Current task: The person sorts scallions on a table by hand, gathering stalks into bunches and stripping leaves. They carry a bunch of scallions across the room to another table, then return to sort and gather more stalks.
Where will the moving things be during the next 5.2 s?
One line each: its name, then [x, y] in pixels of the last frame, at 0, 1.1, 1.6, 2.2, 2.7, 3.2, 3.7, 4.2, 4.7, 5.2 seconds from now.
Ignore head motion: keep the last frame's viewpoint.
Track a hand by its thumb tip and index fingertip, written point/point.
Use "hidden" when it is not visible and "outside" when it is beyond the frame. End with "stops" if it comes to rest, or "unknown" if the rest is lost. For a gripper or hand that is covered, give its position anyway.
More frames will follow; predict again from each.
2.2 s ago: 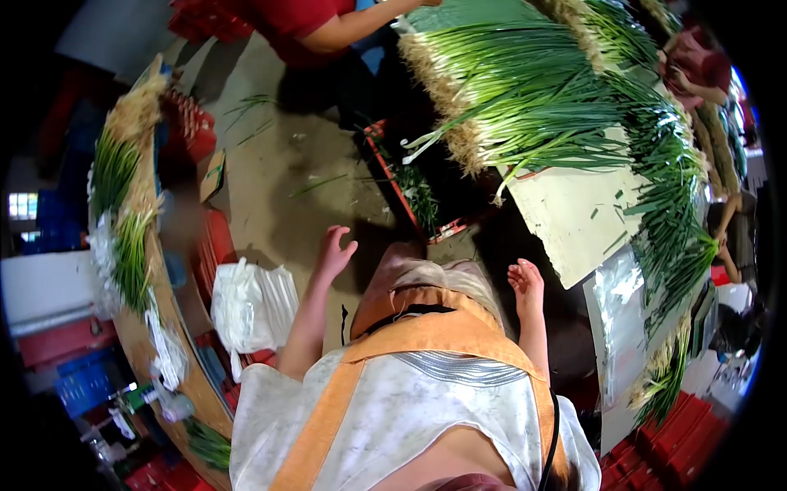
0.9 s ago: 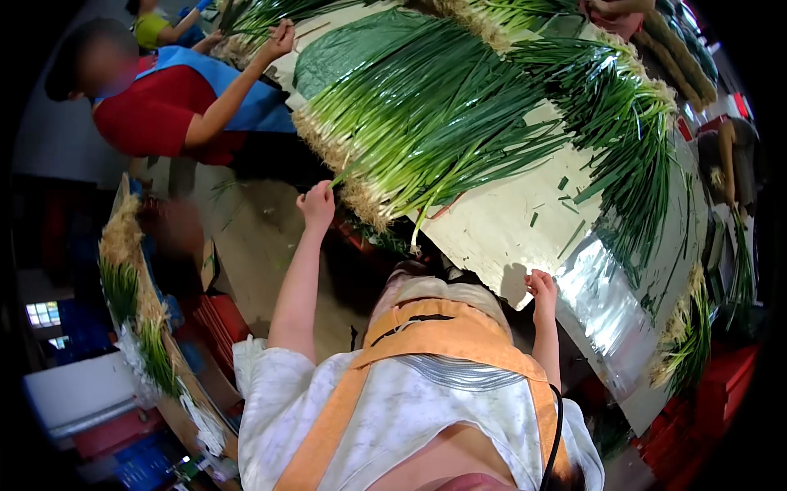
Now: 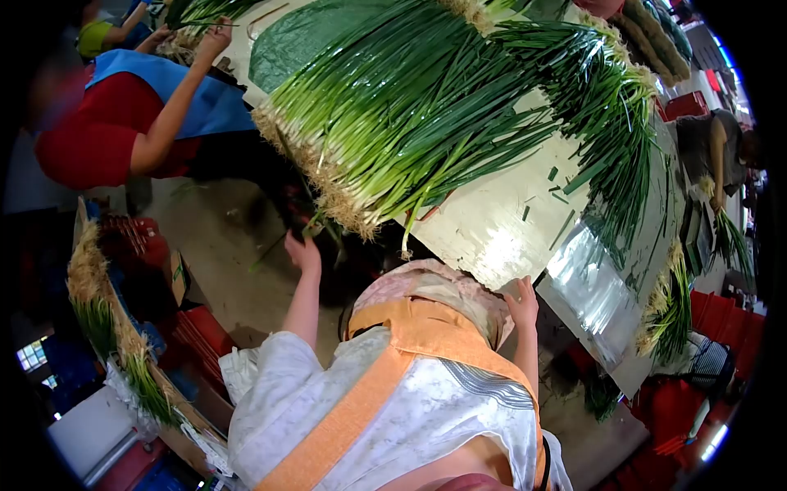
bunch of scallions: hidden [474, 201] [488, 199] [497, 200] [479, 199] [471, 198] [478, 194] [492, 196] [489, 198] [472, 196]
left hand: [306, 233]/[289, 230] [413, 234]/[417, 222] [404, 226]/[403, 212] [376, 197]/[375, 182] [404, 210]/[403, 188] [412, 213]/[412, 203] [427, 235]/[430, 225] [399, 206]/[394, 193] [376, 190]/[375, 188] [409, 235]/[408, 229]
right hand: [508, 296]/[520, 279] [441, 210]/[433, 206] [460, 212]/[458, 201] [483, 210]/[479, 202] [463, 209]/[464, 203] [450, 208]/[453, 204] [463, 206]/[460, 198] [479, 209]/[471, 203] [467, 211]/[466, 207] [449, 208]/[452, 205]

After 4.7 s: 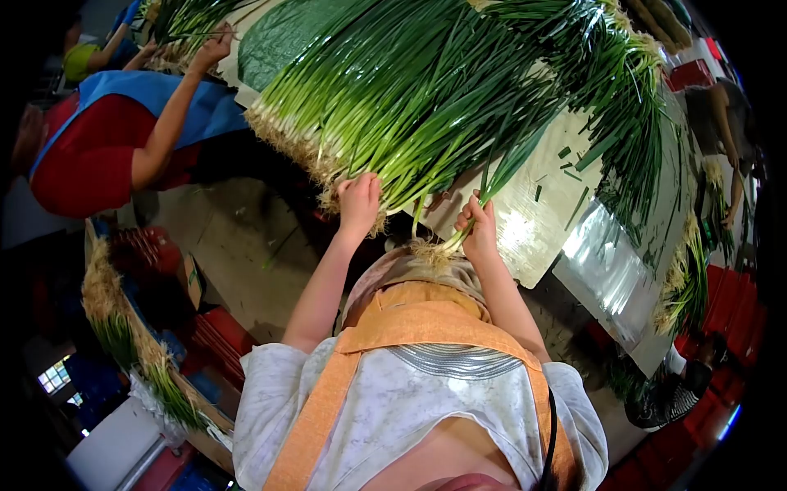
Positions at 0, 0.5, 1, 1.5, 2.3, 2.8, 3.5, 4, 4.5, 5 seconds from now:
bunch of scallions: [498, 182] [479, 181] [491, 182] [488, 183] [469, 183] [471, 179] [497, 178] [506, 175] [450, 176] [412, 193]
left hand: [377, 182]/[376, 180] [415, 227]/[414, 221] [393, 182]/[393, 171] [410, 192]/[417, 195] [419, 226]/[423, 233] [433, 205]/[428, 204] [353, 224]/[360, 234] [365, 234]/[352, 208] [429, 212]/[423, 180] [389, 242]/[383, 215]
right hand: [476, 197]/[474, 193] [456, 196]/[458, 192] [461, 211]/[464, 203] [458, 203]/[461, 199] [446, 193]/[448, 194] [441, 195]/[440, 193] [477, 177]/[478, 178] [471, 186]/[471, 187] [396, 248]/[401, 238] [506, 182]/[509, 159]

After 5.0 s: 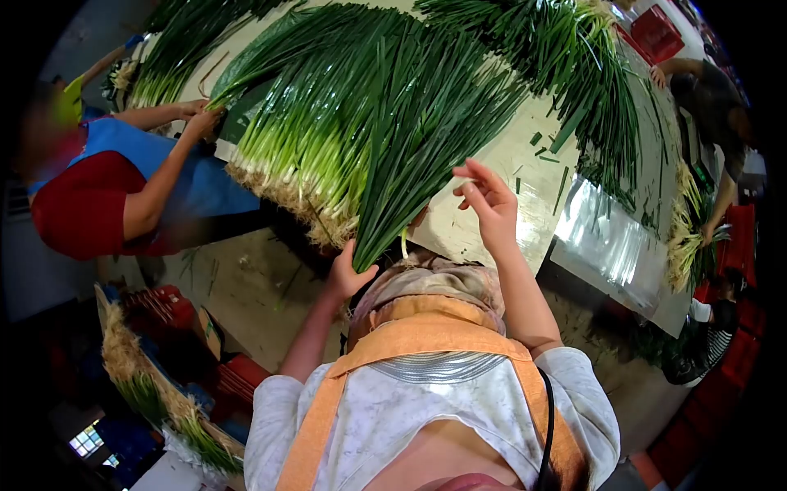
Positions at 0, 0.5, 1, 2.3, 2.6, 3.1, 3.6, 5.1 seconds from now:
bunch of scallions: [389, 215] [384, 226] [375, 226] [382, 227] [386, 227] [380, 232] hidden [397, 249]
left hand: [376, 265]/[366, 241] [373, 279]/[361, 258] [367, 279]/[351, 258] [369, 282]/[353, 261] [374, 283]/[357, 262] [376, 284]/[359, 265] unknown
right hand: [467, 185]/[467, 162] [441, 179]/[439, 185] [510, 165]/[502, 152] [443, 181]/[450, 191] [445, 178]/[448, 186] [453, 178]/[447, 182] [475, 142]/[474, 128] [440, 210]/[444, 204]

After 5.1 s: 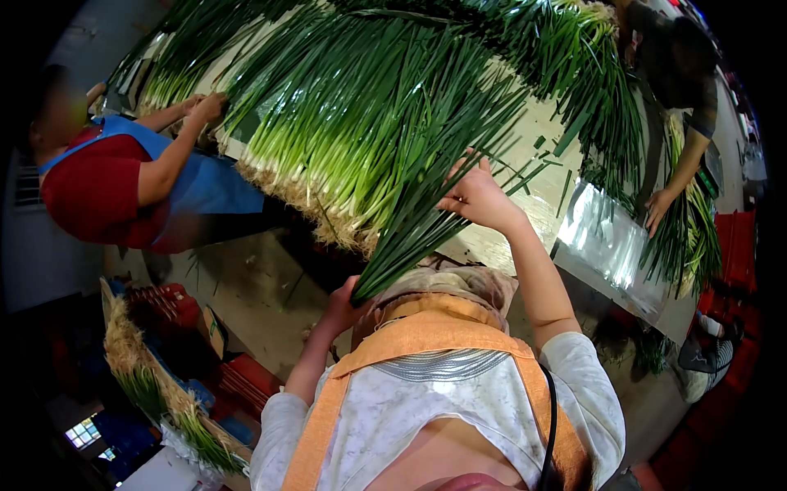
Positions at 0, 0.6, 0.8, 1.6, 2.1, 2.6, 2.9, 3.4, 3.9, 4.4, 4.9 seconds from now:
bunch of scallions: [401, 245] [374, 239] [375, 240] [386, 241] [382, 244] [389, 245] [390, 245] [318, 224] [399, 137] [510, 168] [494, 164]
left hand: [375, 299]/[366, 278] [365, 295]/[352, 277] [363, 295]/[349, 276] [367, 298]/[356, 280] [365, 301]/[356, 283] [366, 300]/[356, 283] [364, 299]/[356, 279] [339, 279]/[330, 259] [420, 186]/[387, 146] [322, 170]/[300, 155] [324, 175]/[309, 164]
right hand: [442, 206]/[446, 200] [523, 144]/[534, 123] [493, 150]/[501, 118] [472, 143]/[461, 148] [480, 130]/[478, 136] [472, 137]/[464, 129] [461, 143]/[456, 143] [535, 144]/[512, 133] [394, 239]/[397, 209] [486, 214]/[488, 216] [469, 205]/[472, 205]

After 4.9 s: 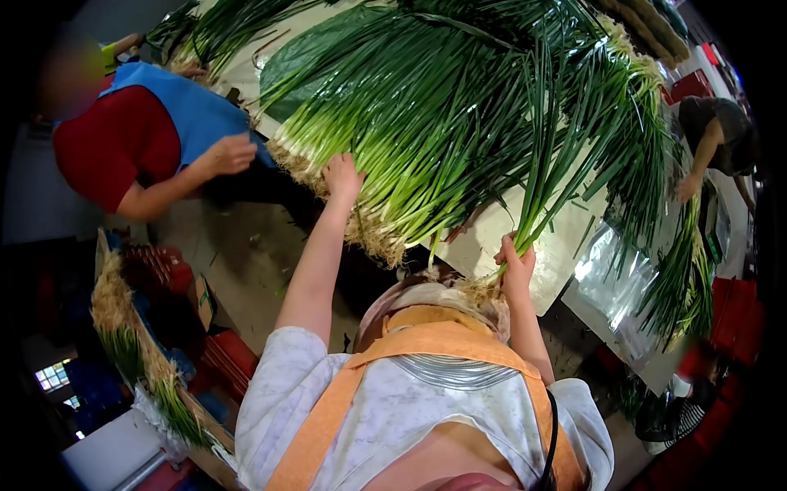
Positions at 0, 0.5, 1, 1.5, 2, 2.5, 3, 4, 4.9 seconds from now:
bunch of scallions: [537, 203] [540, 198] [544, 202] [553, 200] [558, 200] [559, 198] [533, 203] [529, 207] [515, 211]
handful of scallions: hidden [385, 135] [386, 132] [420, 122] [427, 143] [441, 158] stops
left hand: [361, 173]/[348, 159] [363, 179]/[348, 156] [363, 178]/[347, 152] [390, 188]/[384, 164] [379, 180]/[366, 158] [415, 190]/[409, 178] [445, 237]/[437, 224] [451, 258]/[449, 247] [467, 241]/[459, 245]
right hand: [507, 237]/[508, 237] [507, 237]/[508, 237] [508, 241]/[510, 241] [514, 235]/[515, 236] [519, 235]/[519, 236] [519, 226]/[519, 226] [492, 227]/[493, 228] [491, 224]/[487, 219] [482, 230]/[486, 233]

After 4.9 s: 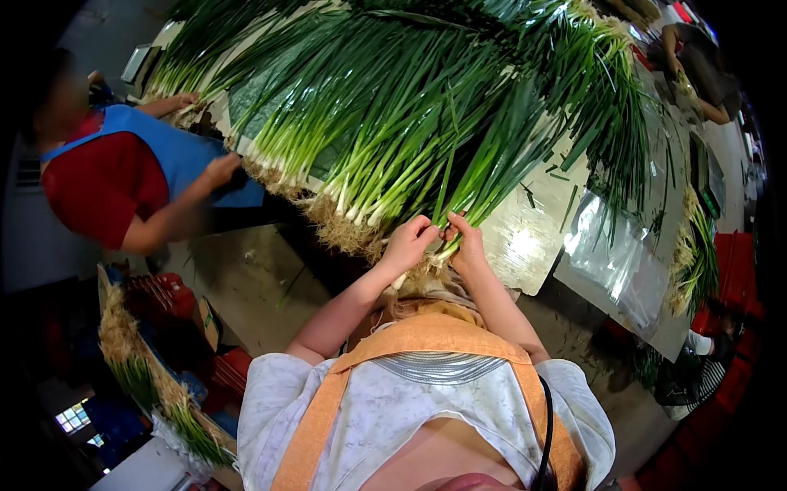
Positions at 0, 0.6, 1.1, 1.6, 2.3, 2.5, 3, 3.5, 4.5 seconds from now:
bunch of scallions: [483, 190] [551, 182] [540, 178] [529, 186] [504, 191] [481, 193] [485, 195] [481, 198] [496, 196]
scallion leaf: [446, 178] [346, 238] hidden hidden hidden hidden hidden hidden hidden
left hand: [436, 228]/[429, 233] [303, 261]/[306, 278] [340, 277]/[334, 266] [396, 203]/[391, 195] [420, 238]/[416, 209] [427, 255]/[429, 230] [436, 261]/[439, 237] [466, 193]/[456, 185] [464, 181]/[462, 192]
right hand: [452, 215]/[457, 218] [529, 186]/[529, 196] [498, 196]/[501, 195] [485, 211]/[489, 211] [465, 217]/[465, 217] [450, 220]/[444, 219] [452, 225]/[446, 213] [443, 232]/[441, 227] [466, 229]/[461, 224]

